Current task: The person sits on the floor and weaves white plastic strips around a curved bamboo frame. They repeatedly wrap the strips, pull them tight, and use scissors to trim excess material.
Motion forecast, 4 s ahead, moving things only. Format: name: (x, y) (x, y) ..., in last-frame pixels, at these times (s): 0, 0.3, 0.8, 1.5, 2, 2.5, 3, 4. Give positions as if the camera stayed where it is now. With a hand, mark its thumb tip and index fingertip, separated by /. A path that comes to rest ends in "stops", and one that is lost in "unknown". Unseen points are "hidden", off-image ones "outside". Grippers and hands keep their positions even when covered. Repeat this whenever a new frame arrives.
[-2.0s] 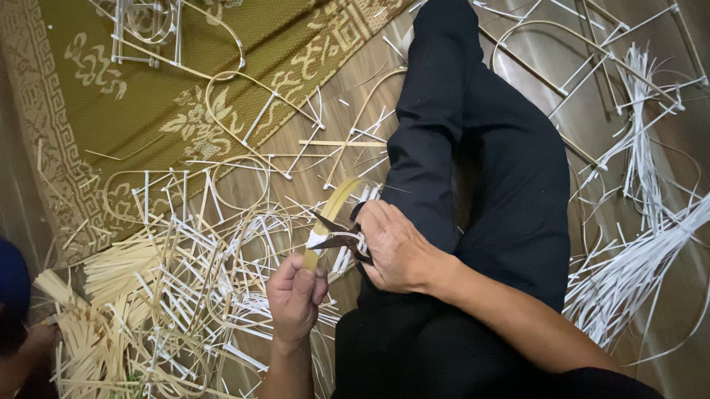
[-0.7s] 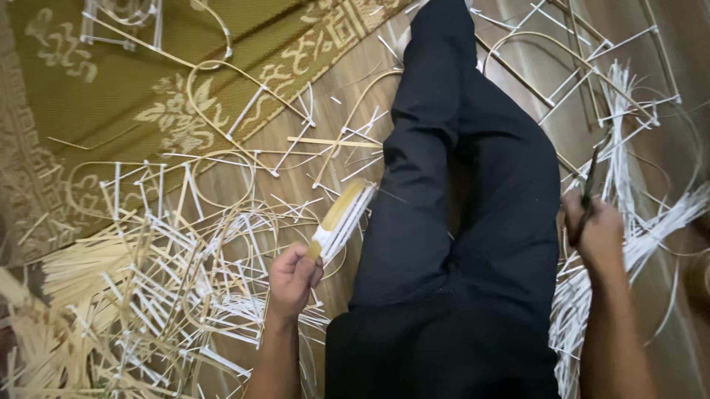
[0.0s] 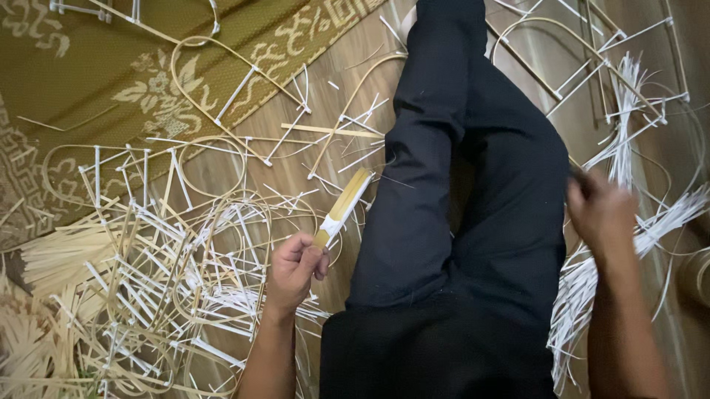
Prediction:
curved bamboo frame with white bindings: (341, 211) (338, 216) (335, 219) (328, 216) (326, 215) (321, 215) (264, 204) (334, 203)
left hand: (316, 246)/(323, 251) (318, 247)/(323, 253) (318, 249)/(323, 258) (306, 247)/(316, 253) (301, 250)/(310, 253) (293, 245)/(300, 253) (234, 260)/(248, 267) (315, 261)/(319, 260)
right hand: (564, 184)/(569, 176) (376, 196)/(360, 173) (354, 193)/(334, 178) (350, 190)/(333, 182) (338, 191)/(330, 181) (340, 193)/(327, 173) (555, 158)/(555, 146) (609, 206)/(616, 201)

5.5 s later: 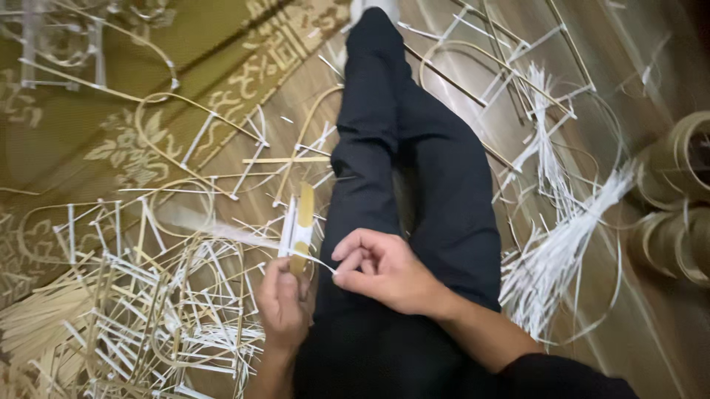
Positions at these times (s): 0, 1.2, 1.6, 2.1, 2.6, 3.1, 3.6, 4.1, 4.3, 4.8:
curved bamboo frame with white bindings: (300, 228) (273, 227) (268, 227) (226, 227) (279, 225) (289, 228) (301, 224) stops
white plastic strip: hidden (332, 266) (380, 249) (381, 231) (310, 233) (318, 253) (324, 273) (322, 269) (327, 265) (332, 269)
left hand: (290, 272)/(305, 268) (257, 254)/(271, 267) (255, 256)/(269, 269) (231, 255)/(244, 258) (340, 271)/(325, 260) (345, 271)/(330, 268) (314, 266)/(316, 264) (296, 267)/(307, 272) (299, 266)/(307, 272) (311, 269)/(318, 271)
right hand: (343, 278)/(341, 259) (442, 281)/(437, 265) (493, 243)/(491, 234) (529, 253)/(526, 250) (323, 283)/(316, 269) (322, 282)/(313, 253) (325, 283)/(321, 270) (335, 271)/(340, 264) (336, 270)/(342, 260) (334, 273)/(335, 276)

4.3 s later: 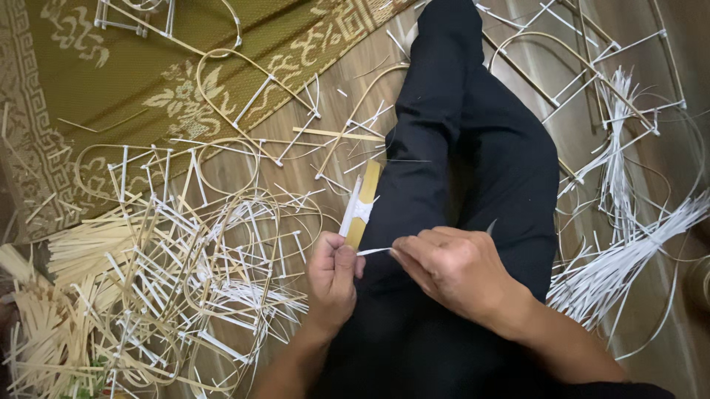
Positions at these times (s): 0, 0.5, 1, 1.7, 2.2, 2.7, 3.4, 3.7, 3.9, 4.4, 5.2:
curved bamboo frame with white bindings: (361, 204) (362, 204) (374, 206) (377, 206) (376, 205) (373, 219) (352, 202) (349, 189) (341, 192) (362, 203) (357, 198)
white plastic strip: (379, 250) (384, 255) (380, 253) (385, 253) (374, 251) (322, 248) (308, 274) (300, 287) (345, 254) (351, 242) (350, 247)
left hand: (348, 245)/(353, 253) (360, 251)/(366, 253) (363, 252)/(364, 254) (358, 248)/(363, 256) (349, 247)/(362, 259) (332, 262)/(346, 276) (364, 246)/(369, 253) (336, 220)/(340, 229) (314, 215)/(319, 225) (334, 237)/(335, 244) (340, 241)/(340, 248)
right hand: (392, 258)/(399, 249) (390, 261)/(388, 264) (386, 258)/(385, 263) (381, 255)/(392, 268) (381, 255)/(381, 260) (316, 242)/(305, 231) (350, 254)/(339, 233) (320, 282)/(320, 276) (353, 284)/(347, 277) (361, 250)/(356, 238) (361, 261)/(360, 257)

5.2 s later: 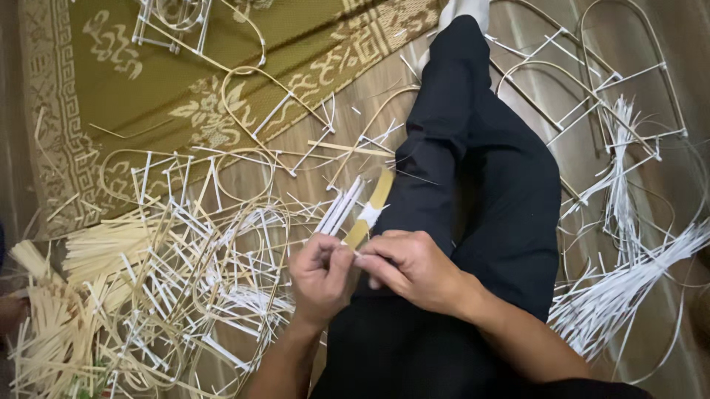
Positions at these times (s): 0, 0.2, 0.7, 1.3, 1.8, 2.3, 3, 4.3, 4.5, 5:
curved bamboo frame with white bindings: (364, 208) (367, 219) (393, 226) (359, 208) (354, 207) (309, 199) (368, 208) (337, 205) (346, 204) (316, 204)
white plastic strip: (355, 253) (347, 258) (349, 250) (365, 248) (377, 246) (370, 248) (361, 251) (373, 264) stops
left hand: (346, 248)/(345, 255) (346, 259)/(349, 263) (359, 268)/(367, 274) (391, 268)/(388, 264) (354, 244)/(356, 250) (297, 223)/(301, 233) (355, 249)/(352, 254) (354, 236)/(354, 238) (348, 242)/(350, 248) (303, 227)/(308, 238)
right hand: (364, 266)/(363, 263) (369, 249)/(366, 250) (341, 240)/(335, 232) (358, 272)/(348, 256) (387, 265)/(385, 257) (461, 252)/(452, 230) (373, 263)/(371, 262) (381, 277)/(370, 265) (382, 262)/(374, 251) (416, 284)/(406, 253)

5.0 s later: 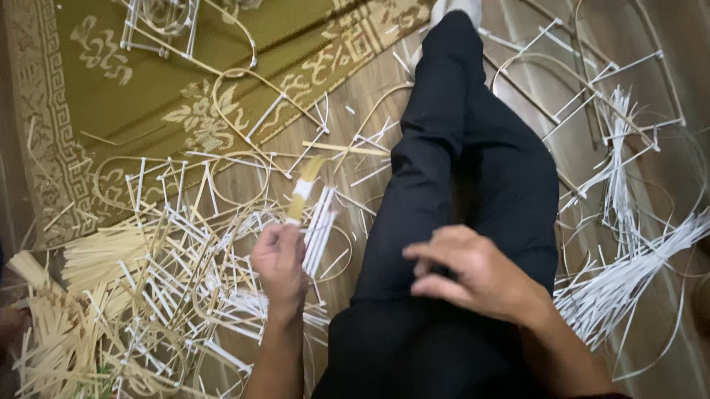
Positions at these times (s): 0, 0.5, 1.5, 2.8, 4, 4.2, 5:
curved bamboo frame with white bindings: (311, 205) (374, 226) (325, 215) (345, 210) (124, 268) (257, 280) (316, 284)
white plastic strip: (366, 265) (366, 266) (350, 248) (360, 246) (337, 211) (335, 208) (389, 203)
left hand: (298, 229)/(303, 240) (362, 273)/(361, 277) (353, 243)/(359, 237) (324, 247)/(330, 254) (144, 230)/(153, 227) (296, 215)/(303, 217) (369, 200)/(368, 189)
right hand: (412, 286)/(401, 255) (367, 248)/(367, 253) (371, 274)/(363, 262) (368, 244)/(352, 243) (427, 203)/(407, 197) (398, 207)/(387, 193) (409, 191)/(403, 177)

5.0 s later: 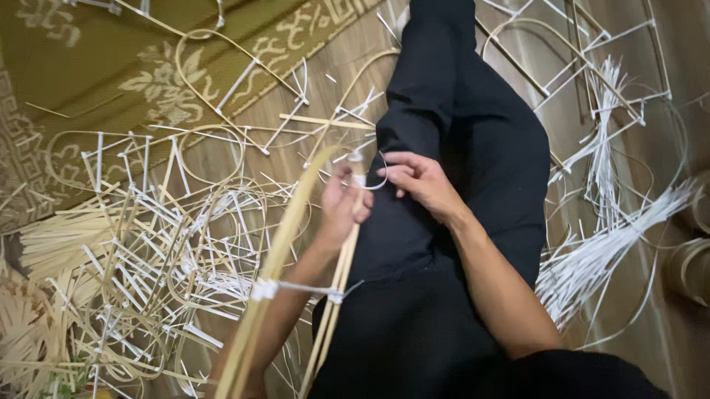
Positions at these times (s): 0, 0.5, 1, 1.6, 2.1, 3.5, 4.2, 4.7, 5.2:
curved bamboo frame with white bindings: (300, 272) (310, 269) (322, 281) (313, 278) (309, 280) (305, 282) (304, 284) (306, 283) (313, 283)
white plastic strip: (375, 184) (411, 196) (417, 218) (384, 217) (368, 201) (370, 207) (361, 213) (366, 206) (372, 200)
left hand: (353, 181)/(351, 168) (372, 185)/(375, 174) (377, 197)/(376, 182) (385, 223)/(387, 215) (365, 218)/(365, 214) (365, 217)/(368, 210) (359, 225)/(358, 219) (369, 213)/(370, 205) (367, 199)/(360, 188)
right hand: (396, 171)/(389, 155) (399, 175)/(393, 151) (385, 196)/(378, 196) (384, 195)/(377, 195) (381, 198)/(373, 196) (379, 203)/(370, 197) stops

